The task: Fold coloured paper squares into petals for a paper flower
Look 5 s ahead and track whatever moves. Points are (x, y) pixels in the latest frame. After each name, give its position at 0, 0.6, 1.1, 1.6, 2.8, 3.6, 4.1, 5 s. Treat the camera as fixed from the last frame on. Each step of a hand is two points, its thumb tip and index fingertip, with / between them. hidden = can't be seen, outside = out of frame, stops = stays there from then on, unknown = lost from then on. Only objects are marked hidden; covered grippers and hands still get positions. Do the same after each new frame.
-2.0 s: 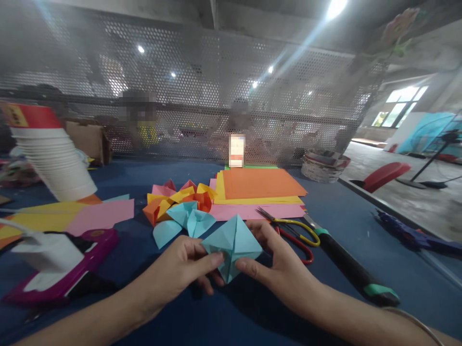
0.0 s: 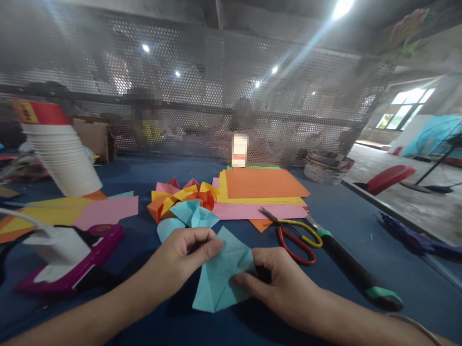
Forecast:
light blue folded paper petal: (225, 269) (237, 248) (237, 253) (241, 252) (242, 255) (240, 262) (240, 275) (240, 258)
left hand: (227, 240)/(213, 262) (231, 253)/(226, 262) (230, 248)/(223, 261) (216, 248)/(219, 234) (221, 253)/(234, 246) (216, 250)/(232, 255) (217, 261)/(231, 269) (230, 262)/(225, 281)
right hand: (237, 279)/(239, 291) (239, 255)/(234, 256) (238, 262)/(232, 260) (240, 256)/(238, 260) (242, 262)/(244, 268) (242, 268)/(237, 259) (246, 275)/(246, 285) (242, 271)/(240, 251)

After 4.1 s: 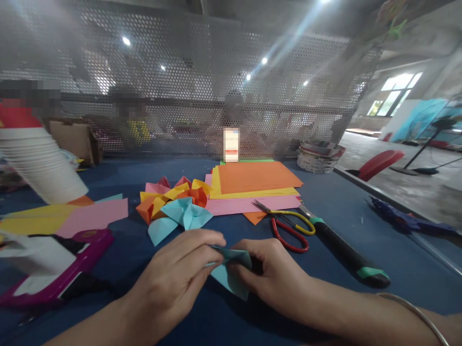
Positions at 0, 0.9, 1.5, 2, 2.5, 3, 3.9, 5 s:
light blue folded paper petal: (232, 267) (232, 251) (234, 243) (222, 272) (217, 264) (211, 260) (224, 261) (222, 263)
left hand: (208, 256)/(223, 263) (222, 256)/(217, 275) (224, 249)/(217, 270) (227, 261)/(225, 269) (223, 244)/(218, 255) (224, 245)/(225, 244) (227, 256)/(234, 276) (223, 263)/(216, 288)
right hand: (240, 267)/(239, 276) (234, 264)/(232, 244) (225, 257)/(222, 260) (233, 282)/(240, 285) (230, 267)/(241, 280) (236, 267)/(224, 268) (235, 262)/(227, 234) (233, 270)/(246, 287)

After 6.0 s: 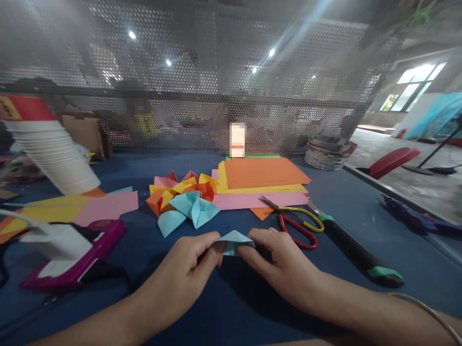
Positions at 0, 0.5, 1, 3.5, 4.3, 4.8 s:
light blue folded paper petal: (234, 242) (242, 254) (238, 248) (215, 261) (211, 242) (212, 241)
black and green utility knife: (352, 247) (352, 247) (352, 247) (352, 247) (349, 226) (358, 196)
left hand: (223, 244)/(215, 266) (228, 251)/(211, 277) (217, 246)/(209, 269) (204, 260)/(215, 257) (204, 240)/(212, 237) (206, 239)/(213, 239)
right hand: (239, 247)/(256, 263) (248, 261)/(247, 272) (253, 253)/(251, 268) (231, 264)/(236, 266) (353, 238)/(348, 226) (338, 215)/(335, 206)

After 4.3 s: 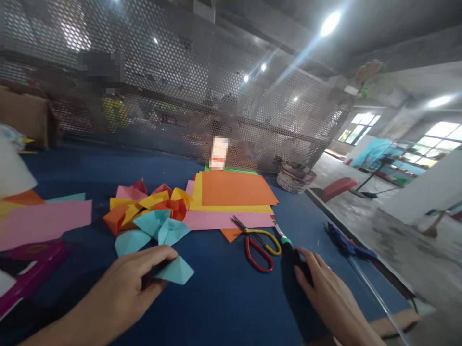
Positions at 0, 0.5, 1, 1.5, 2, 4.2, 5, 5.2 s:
light blue folded paper petal: (175, 271) (176, 270) (179, 270) (184, 282) (182, 289) hidden (177, 270) (179, 268)
black and green utility knife: (297, 258) (304, 239) (284, 243) (284, 243) (284, 243) (314, 235) stops
small pink paper sheet: (47, 221) (47, 221) (47, 221) (47, 221) (38, 218) (299, 256) stops
orange folded paper petal: (115, 219) (115, 219) (115, 219) (115, 219) (100, 218) (105, 228) stops
left hand: (168, 270)/(178, 264) (171, 268)/(178, 267) (163, 273)/(174, 274) (161, 286)/(177, 283) (159, 292)/(170, 288) unknown
right hand: (300, 263)/(299, 251) (293, 242)/(292, 233) (255, 238)/(253, 229) (169, 219)/(165, 223) (49, 201)/(59, 195) (316, 240)/(314, 232) (229, 229)/(221, 227) (180, 224)/(176, 220)

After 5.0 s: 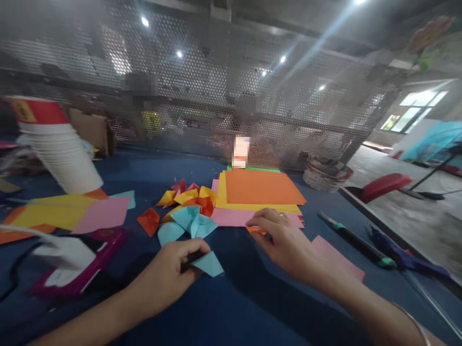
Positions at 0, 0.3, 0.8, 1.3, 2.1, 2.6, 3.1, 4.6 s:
light blue folded paper petal: (209, 263) (210, 261) (199, 241) (195, 243) (197, 241) (202, 250) (205, 259) (199, 252)
light blue folded paper petal: (202, 226) (202, 225) (212, 226) (206, 234) (209, 233) (212, 242) (217, 252) (209, 242)
left hand: (207, 263)/(210, 268) (206, 259)/(210, 258) (200, 235)/(200, 219) (205, 232)/(205, 241) (206, 236)/(209, 232) (210, 238)/(206, 254) (211, 247)/(207, 259) (205, 239)/(206, 249)
right hand: (255, 228)/(247, 225) (209, 220)/(205, 216) (217, 225)/(224, 232) (209, 238)/(211, 240) (214, 240)/(214, 228) (219, 234)/(214, 237) (216, 237)/(212, 238) (212, 243)/(216, 247)

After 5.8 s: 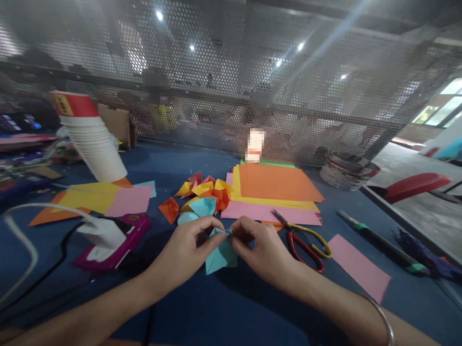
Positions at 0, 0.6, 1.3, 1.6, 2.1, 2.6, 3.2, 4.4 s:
light blue folded paper petal: (228, 247) (226, 241) (228, 245) (228, 244) (230, 248) (228, 250) (232, 238) (228, 249)

